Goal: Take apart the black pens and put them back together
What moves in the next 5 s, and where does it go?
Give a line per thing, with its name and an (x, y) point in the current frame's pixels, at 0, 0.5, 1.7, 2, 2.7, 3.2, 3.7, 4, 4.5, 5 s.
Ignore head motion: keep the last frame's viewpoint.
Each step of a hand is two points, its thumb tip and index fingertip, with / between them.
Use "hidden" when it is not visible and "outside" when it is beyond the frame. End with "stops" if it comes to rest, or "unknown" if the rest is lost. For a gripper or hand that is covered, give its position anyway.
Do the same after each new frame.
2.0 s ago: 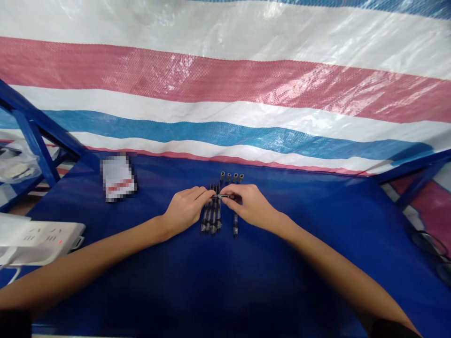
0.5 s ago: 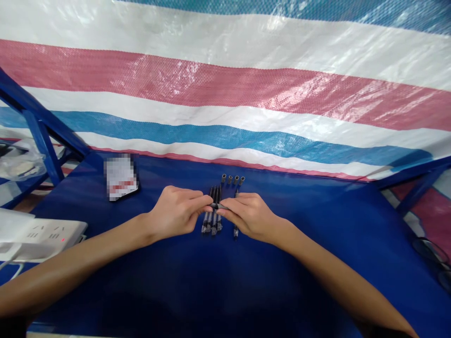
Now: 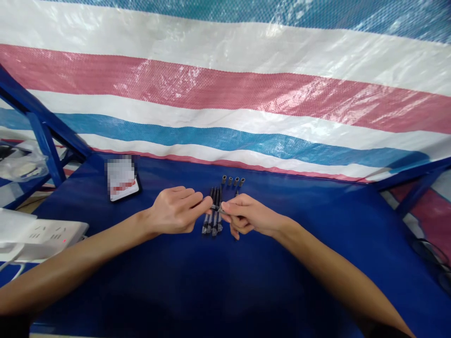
black pen: (214, 207) (212, 200) (218, 199) (206, 171) (202, 208) (206, 212) (206, 219) stops
black pen: (236, 218) (236, 218) (236, 218) (236, 218) (236, 218) (236, 218) (244, 218) (226, 209) (218, 201) (215, 203)
translucent gray pen cap: (221, 207) (221, 202) (231, 202) (244, 198) (248, 181) stops
translucent gray pen cap: hidden hidden hidden (237, 199) (237, 199) (237, 199) (237, 196) (233, 194) (228, 204) (222, 205)
left hand: (205, 204)/(208, 203) (209, 200)/(200, 207) (203, 192)/(198, 195) (200, 176)/(198, 186) (205, 204)/(194, 215) (211, 201)/(198, 214) (212, 202)/(198, 215) (213, 205)/(213, 204) (208, 202)/(216, 196) (208, 202)/(205, 206)
right hand: (219, 203)/(232, 222) (217, 208)/(219, 205) (235, 199)/(242, 215) (246, 199)/(241, 206) (247, 184)/(243, 185) (252, 184)/(255, 185) (234, 199)/(244, 207) (230, 196)/(233, 199) (221, 206)/(219, 206) (217, 208)/(225, 215)

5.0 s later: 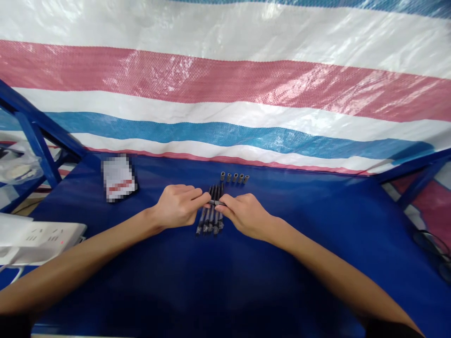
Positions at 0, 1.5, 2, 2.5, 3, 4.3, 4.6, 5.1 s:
black pen: (202, 218) (202, 218) (202, 218) (202, 218) (202, 218) (221, 219) (223, 216) (220, 213)
black pen: (212, 202) (214, 201) (197, 188) (202, 189) (201, 214) (216, 222) stops
black pen: (207, 217) (207, 217) (207, 217) (207, 217) (207, 217) (225, 216) (226, 214) (225, 209)
black pen: (212, 216) (212, 216) (212, 216) (212, 216) (212, 216) (228, 216) (228, 214) (227, 212)
black pen: (216, 217) (216, 217) (216, 217) (216, 217) (216, 217) (232, 218) stops
black pen: (221, 217) (221, 217) (221, 217) (221, 217) (221, 217) (237, 218) stops
translucent gray pen cap: (221, 203) (223, 201) (238, 186) (244, 176) (212, 169) (213, 175) stops
left hand: (206, 200)/(203, 204) (203, 195)/(200, 197) (201, 191)/(190, 201) (200, 194)/(202, 182) (197, 204)/(203, 188) (217, 209)/(224, 193) (216, 210)/(227, 198) (223, 203)/(223, 196)
right hand: (216, 206)/(224, 213) (225, 197)/(234, 213) (244, 188)/(245, 194) (246, 177)/(238, 175) (215, 169)/(211, 165) (234, 199)/(231, 197) stops

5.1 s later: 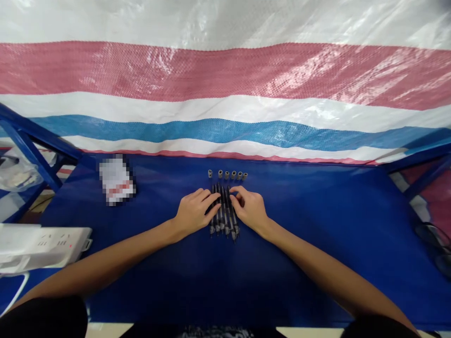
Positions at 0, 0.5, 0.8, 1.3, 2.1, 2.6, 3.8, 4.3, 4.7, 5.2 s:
black pen: (214, 220) (215, 220) (214, 219) (204, 223) (207, 219) stops
black pen: (221, 211) (224, 212) (222, 214) (213, 220) stops
black pen: (234, 215) (235, 216) (235, 217) (234, 219) (214, 188) (215, 196) (213, 200) (211, 200) (212, 205) (216, 202)
translucent gray pen cap: (245, 176) (245, 176) (245, 176) (248, 175) (253, 174) (240, 187) (227, 194) (227, 195) (226, 200) (236, 193)
left hand: (220, 202)/(220, 194) (222, 204)/(222, 192) (220, 201)/(221, 190) (212, 197)/(217, 190) (207, 192)/(215, 183) (210, 195)/(214, 191) (209, 201)/(214, 198) (211, 199)/(213, 195) (208, 202)/(212, 201) (212, 202)/(216, 193)
right hand: (233, 195)/(230, 191) (231, 198)/(229, 191) (232, 199)/(228, 190) (236, 193)/(230, 188) (248, 177)/(247, 167) (244, 179)/(240, 176) (232, 194)/(226, 194) (230, 196)/(225, 195) (225, 195)/(225, 205) (236, 196)/(231, 192)

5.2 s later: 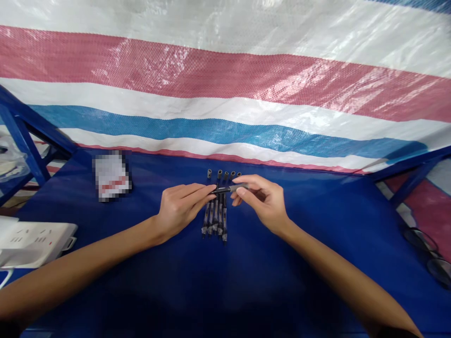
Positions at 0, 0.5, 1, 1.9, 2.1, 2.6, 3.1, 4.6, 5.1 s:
black pen: (219, 191) (217, 192) (221, 189) (215, 190) (217, 194) (219, 215) (213, 200) (213, 205) (197, 216)
translucent gray pen cap: (237, 188) (233, 192) (235, 188) (225, 189) (228, 192) (233, 210) (227, 197) (224, 202) hidden
left hand: (212, 198)/(216, 189) (209, 200)/(218, 191) (216, 187)/(219, 185) (208, 188)/(211, 186) (210, 194)/(213, 192) (208, 207)/(219, 209) (208, 197)/(212, 195) (211, 201)/(210, 198) (195, 198)/(201, 187)
right hand: (237, 190)/(232, 186) (237, 192)/(229, 188) (237, 189)/(229, 183) (234, 190)/(230, 185) (232, 195)/(229, 195) (232, 210)/(226, 210) (246, 195)/(243, 201) (239, 204)/(235, 203) (225, 202)/(225, 191)

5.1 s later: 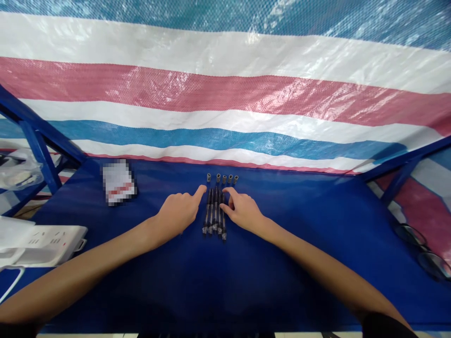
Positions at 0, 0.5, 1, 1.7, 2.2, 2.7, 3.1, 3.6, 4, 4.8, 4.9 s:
black pen: (223, 216) (231, 219) (237, 224) (221, 194) (215, 191) (213, 185) (216, 191) (217, 194) (213, 185) stops
black pen: (198, 214) (190, 222) (191, 222) (191, 218) stops
translucent gray pen cap: (236, 178) (236, 178) (236, 178) (236, 178) (236, 178) (239, 185) (231, 191) (228, 194) (231, 183) (230, 187) (230, 187)
left hand: (196, 200)/(202, 189) (196, 204)/(202, 196) (205, 197)/(203, 192) (217, 200)/(224, 196) (213, 194)/(218, 189) (208, 191)/(214, 182) (209, 196)/(215, 190) (211, 199)/(218, 192) (207, 191)/(210, 184) stops
right hand: (224, 203)/(224, 193) (229, 205)/(224, 192) (230, 205)/(224, 194) (231, 190)/(235, 187) (238, 180)/(238, 173) (242, 183)/(235, 180) (237, 189)/(233, 188) (232, 194)/(224, 191) (244, 183)/(241, 180) (243, 186)/(238, 189) (242, 187)/(237, 189)

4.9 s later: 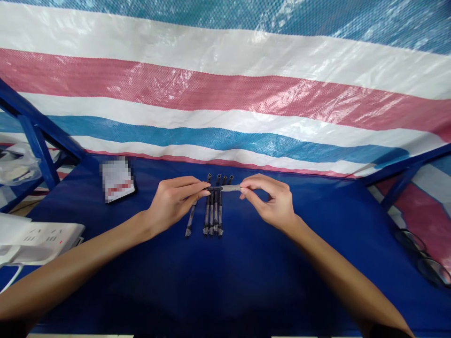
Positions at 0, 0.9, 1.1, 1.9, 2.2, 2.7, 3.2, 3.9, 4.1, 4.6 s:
black pen: (214, 189) (215, 189) (216, 191) (215, 200) (217, 198) (220, 201) (218, 208) (218, 206) (219, 210) (214, 196)
translucent gray pen cap: (231, 188) (232, 189) (233, 192) (228, 200) (231, 197) (238, 201) (236, 210) (236, 206) (234, 211) (231, 196)
left hand: (209, 193)/(212, 187) (210, 195)/(216, 187) (210, 197)/(217, 189) (212, 203)/(217, 196) (211, 204)/(223, 194) (211, 206)/(217, 198) (212, 212)/(215, 210) (212, 211)/(215, 206) (212, 214)/(216, 209) (210, 200)/(212, 197)
right hand: (244, 188)/(239, 190) (247, 190)/(243, 191) (247, 192)/(243, 194) (242, 200)/(238, 200) (243, 201)/(239, 192) (230, 205)/(227, 201) (228, 215)/(224, 207) (228, 212)/(226, 205) (230, 216)/(226, 209) (244, 198)/(241, 191)

